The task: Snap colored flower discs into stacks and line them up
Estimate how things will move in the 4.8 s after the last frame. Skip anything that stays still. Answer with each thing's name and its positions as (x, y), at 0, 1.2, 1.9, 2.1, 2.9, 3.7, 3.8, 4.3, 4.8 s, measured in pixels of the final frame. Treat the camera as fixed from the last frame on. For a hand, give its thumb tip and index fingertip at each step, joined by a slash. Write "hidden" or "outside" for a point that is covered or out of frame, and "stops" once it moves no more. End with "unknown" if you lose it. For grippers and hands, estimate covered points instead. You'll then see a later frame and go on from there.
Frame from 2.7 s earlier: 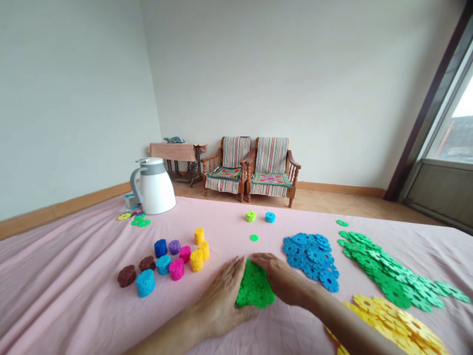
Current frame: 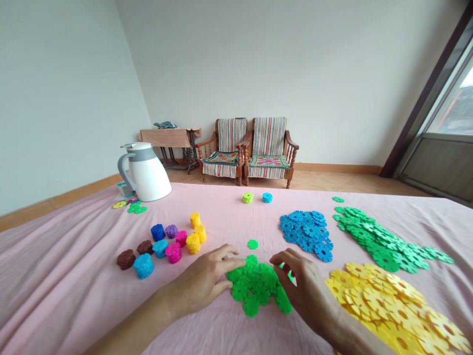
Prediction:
green flower disc: hidden hidden hidden hidden (230, 264) (245, 243) (245, 245) (246, 239) (254, 241)
left hand: (232, 283)/(251, 268) (251, 249)/(258, 247) (234, 279)/(237, 260) (233, 285)/(236, 265) (231, 278)/(235, 265) (243, 236)/(247, 239) (241, 239)/(245, 241) (244, 247)/(249, 242) (252, 251)/(259, 242)

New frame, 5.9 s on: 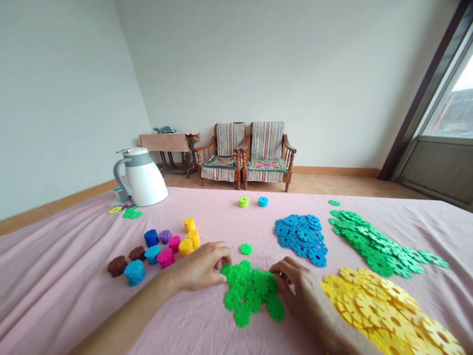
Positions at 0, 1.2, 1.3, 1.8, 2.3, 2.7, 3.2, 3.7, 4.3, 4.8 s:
green flower disc: (226, 270) (246, 248) (246, 248) (246, 248) (246, 248) (246, 248) hidden hidden hidden hidden
green flower disc: hidden hidden hidden hidden (274, 282) (253, 248) (247, 247) stops
left hand: (224, 278)/(229, 272) (234, 254)/(241, 252) (233, 256)/(243, 254) (234, 254)/(245, 253) (234, 253)/(241, 253) (229, 251)/(238, 248) (229, 250)/(237, 247) (229, 249)/(237, 248) (225, 248)/(234, 246) (231, 246)/(237, 246)
right hand: (277, 273)/(270, 280) (275, 263)/(261, 266) (273, 259)/(258, 260) (268, 256)/(254, 257) (273, 294)/(257, 283) (255, 255)/(255, 248) (249, 252)/(248, 246) (249, 252)/(248, 244) (235, 289)/(228, 279) (249, 267)/(246, 267)

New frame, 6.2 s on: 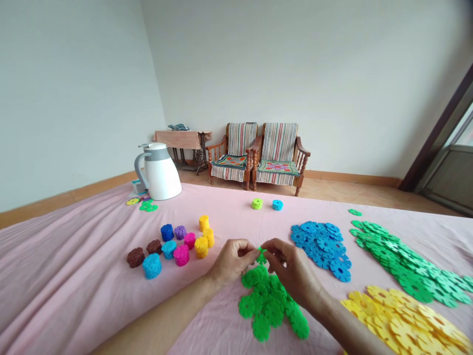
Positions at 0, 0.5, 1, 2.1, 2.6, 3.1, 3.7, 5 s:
green flower disc: hidden hidden hidden hidden hidden (264, 262) (260, 254) (261, 252)
left hand: (263, 251)/(258, 260) (256, 240)/(255, 255) (248, 234)/(250, 247) (246, 233)/(248, 246) (246, 233)/(248, 246) (252, 239)/(253, 249) (260, 246)/(253, 256) (248, 234)/(250, 245)
right hand: (268, 255)/(262, 255) (266, 258)/(263, 248) (265, 256)/(263, 248) (260, 285)/(251, 274) (254, 287)/(247, 279) (266, 258)/(267, 262) (261, 264)/(253, 251) (267, 270)/(265, 264)

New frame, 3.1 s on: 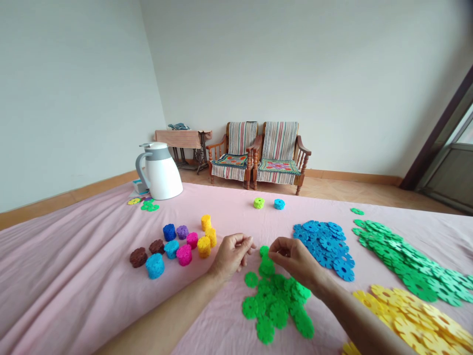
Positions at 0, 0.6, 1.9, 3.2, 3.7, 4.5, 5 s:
green flower disc: (268, 261) (263, 253) (264, 251) hidden hidden hidden hidden
left hand: (255, 238)/(256, 249) (263, 245)/(256, 256) (251, 234)/(253, 244) (251, 234)/(253, 245) (257, 246)/(260, 241) (265, 259)/(274, 232) (265, 257)/(274, 234)
right hand: (270, 257)/(270, 261) (265, 264)/(256, 251) (270, 269)/(268, 263) (266, 252)/(267, 245) (291, 262)/(290, 268) (307, 278)/(302, 284) (307, 277)/(302, 283)

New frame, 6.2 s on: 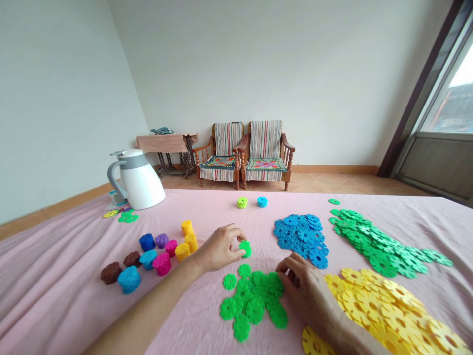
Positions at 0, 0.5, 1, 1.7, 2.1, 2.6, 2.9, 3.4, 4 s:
left hand: (244, 253)/(247, 245) (244, 257)/(247, 245) (235, 261)/(243, 261) (235, 263)/(247, 261) (233, 259)/(240, 260) (232, 257)/(237, 260) (232, 256)/(236, 261) (243, 258)/(241, 264) (237, 249)/(238, 257)
right hand: (283, 273)/(279, 281) (283, 273)/(279, 280) (266, 246)/(258, 235) (264, 250)/(256, 240) (260, 260)/(254, 261) (255, 279)/(245, 276) (257, 281)/(246, 276) (254, 259)/(253, 258) (245, 259)/(240, 247)

